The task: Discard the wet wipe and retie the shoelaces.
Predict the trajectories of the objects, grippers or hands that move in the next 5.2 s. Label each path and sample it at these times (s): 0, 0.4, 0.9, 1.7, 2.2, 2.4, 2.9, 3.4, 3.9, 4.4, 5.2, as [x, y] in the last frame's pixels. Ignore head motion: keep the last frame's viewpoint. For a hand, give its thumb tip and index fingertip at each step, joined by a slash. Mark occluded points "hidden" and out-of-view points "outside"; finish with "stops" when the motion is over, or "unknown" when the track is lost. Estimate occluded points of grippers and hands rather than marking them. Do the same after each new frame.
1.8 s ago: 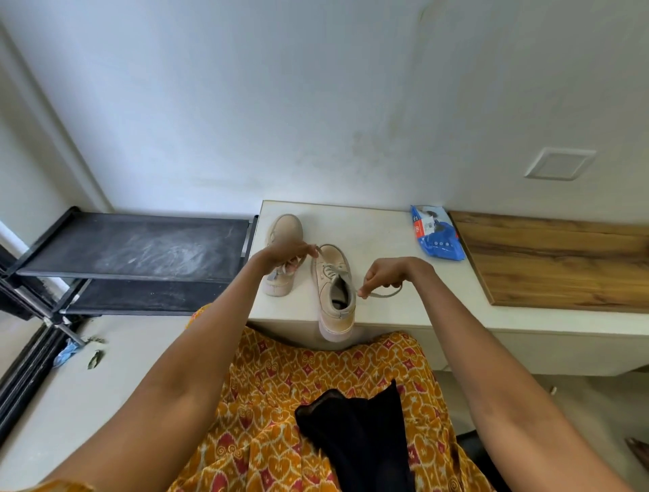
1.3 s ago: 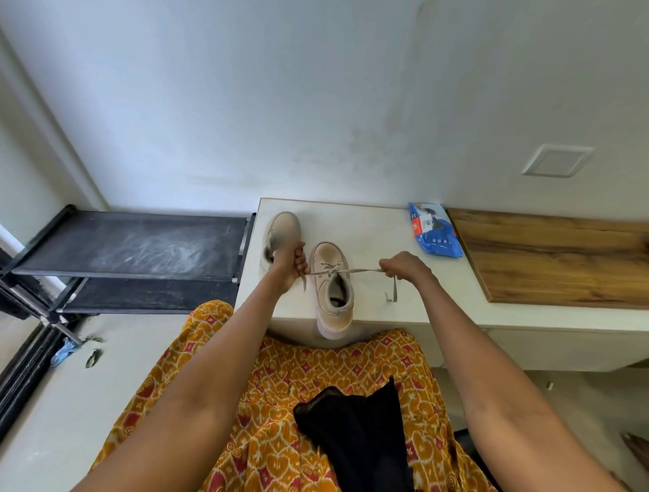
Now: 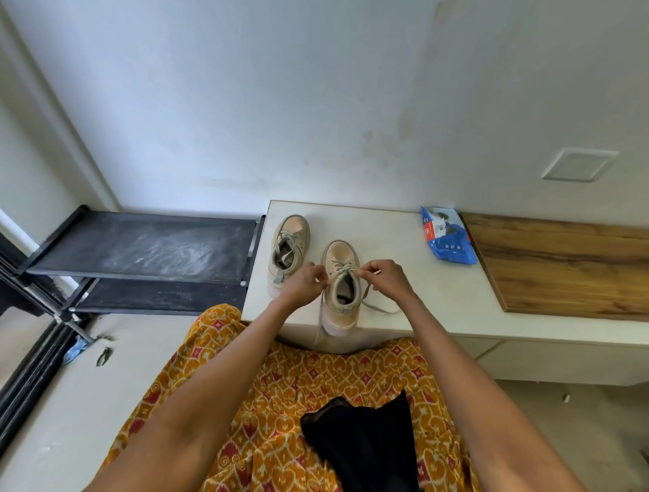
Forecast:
beige lace-up sneaker: [341, 287] [344, 289] [343, 289] [344, 290] [344, 289] [343, 288] [344, 290] [344, 291] [345, 292] [346, 292] [340, 303]
left hand: [328, 278]/[323, 280] [326, 275]/[323, 278] [336, 276]/[333, 281] [340, 251]/[334, 265] [340, 277]/[342, 276] [340, 273]/[343, 274] [340, 267]/[343, 275] [316, 232]/[320, 237] [334, 270]/[324, 281] [341, 274]/[317, 249] [341, 278]/[338, 284]
right hand: [357, 271]/[358, 273] [364, 272]/[370, 276] [351, 255]/[348, 262] [344, 264]/[339, 275] [349, 264]/[342, 268] [347, 266]/[341, 266] [353, 265]/[349, 260] [354, 269]/[354, 268] [382, 261]/[375, 257] [403, 274]/[388, 260] [346, 279]/[354, 290]

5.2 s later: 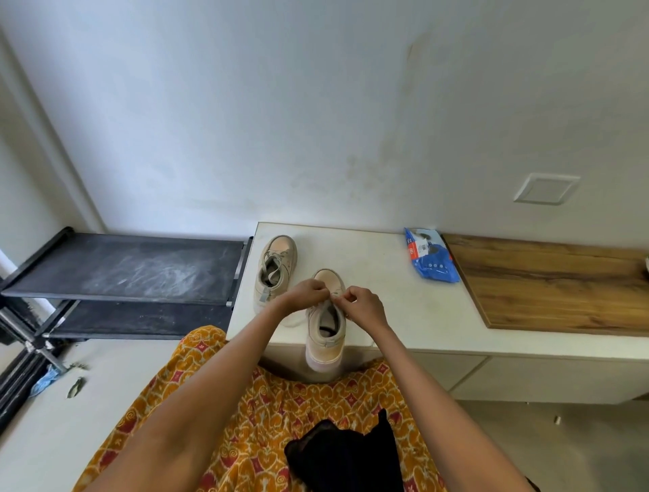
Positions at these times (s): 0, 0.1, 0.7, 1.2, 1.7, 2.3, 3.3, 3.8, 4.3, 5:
right hand: [332, 294]/[341, 306] [334, 289]/[339, 303] [332, 294]/[332, 293] [331, 298]/[333, 299] [330, 307]/[336, 302] [343, 296]/[342, 304] [331, 301]/[334, 297] [341, 284]/[336, 282] [334, 292]/[333, 293] [334, 305]/[341, 308]

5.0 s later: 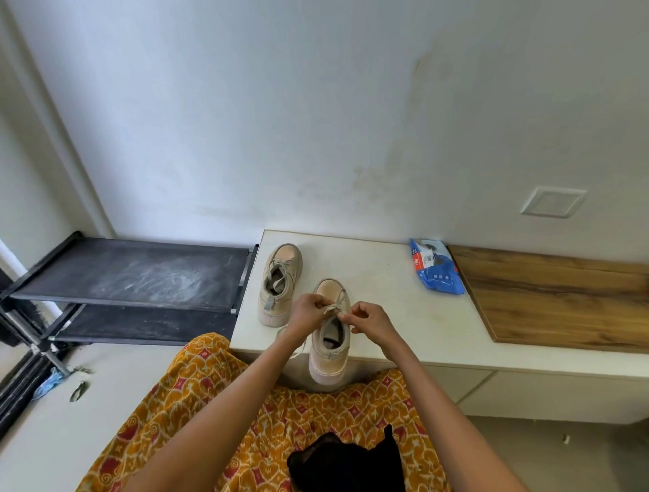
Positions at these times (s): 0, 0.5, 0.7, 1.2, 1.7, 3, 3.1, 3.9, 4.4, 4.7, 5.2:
left hand: [337, 309]/[334, 308] [335, 311]/[335, 309] [337, 307]/[336, 308] [338, 306]/[333, 313] [337, 305]/[333, 312] [336, 308]/[337, 305] [335, 309]/[337, 306] [324, 299]/[326, 305] [330, 308]/[333, 303] stops
right hand: [339, 315]/[345, 318] [349, 307]/[349, 305] [354, 298]/[353, 293] [333, 311]/[342, 308] [335, 312]/[339, 306] [341, 299]/[342, 288] [332, 313]/[329, 298] [339, 311]/[336, 307] [339, 312]/[336, 306] [339, 312]/[336, 307] [335, 309]/[338, 307]

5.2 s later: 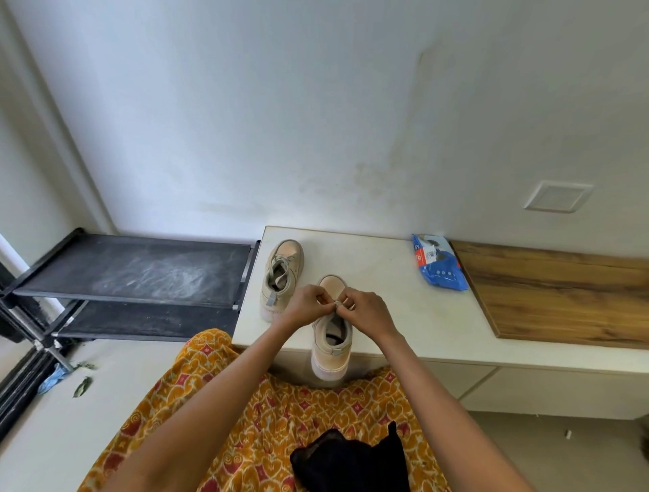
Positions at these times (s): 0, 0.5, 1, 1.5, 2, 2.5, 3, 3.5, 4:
left hand: [335, 307]/[330, 308] [328, 304]/[333, 298] [315, 290]/[316, 292] [322, 305]/[319, 294] [333, 298]/[330, 306] [328, 306]/[325, 309] [331, 302]/[324, 309] [326, 305]/[323, 310] [309, 289]/[317, 307]
right hand: [337, 305]/[340, 302] [335, 300]/[340, 298] [337, 300]/[340, 298] [334, 301]/[337, 302] [350, 297]/[355, 318] [354, 306]/[355, 315] [342, 306]/[351, 317] [346, 306]/[353, 317] [361, 301]/[349, 319]

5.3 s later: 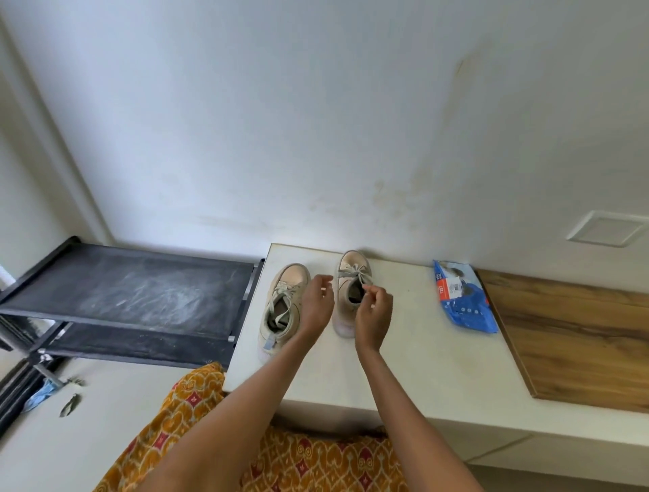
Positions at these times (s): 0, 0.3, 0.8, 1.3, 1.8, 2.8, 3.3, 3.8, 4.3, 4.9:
beige lace-up sneaker: [284, 308] [286, 315] [286, 349] [287, 357] [287, 361] [287, 358] [289, 358] [289, 358] [289, 358] [291, 367]
left hand: [327, 288]/[331, 280] [287, 286]/[279, 273] [264, 309]/[278, 321] [284, 333]/[277, 340] [231, 274]/[241, 291] [283, 340]/[279, 340] [277, 341]/[274, 341] [285, 334]/[281, 339] [282, 336]/[276, 344] [284, 310]/[279, 322]
right hand: [370, 295]/[363, 289] [301, 300]/[303, 294] [303, 336]/[293, 338] [290, 350]/[297, 349] [332, 305]/[339, 309] [293, 347]/[304, 350] [310, 339]/[324, 333] [297, 335]/[298, 353] [292, 327]/[291, 336] [281, 335]/[293, 340]

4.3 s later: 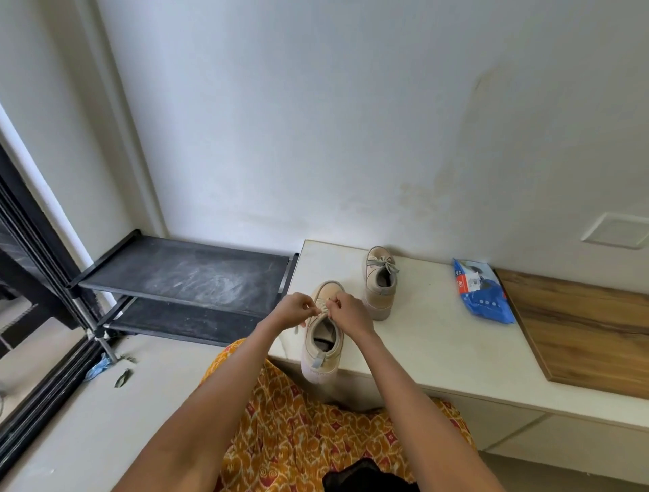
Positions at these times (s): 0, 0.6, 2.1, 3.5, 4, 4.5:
left hand: [319, 311]/[314, 317] [323, 286]/[318, 297] [326, 284]/[317, 284] [329, 317]/[329, 314] [323, 314]/[328, 318] [335, 320]/[331, 314]
right hand: [329, 301]/[328, 310] [320, 307]/[330, 313] [339, 313]/[336, 310] [337, 316]/[333, 316] [342, 316]/[344, 316] [374, 285]/[365, 295]

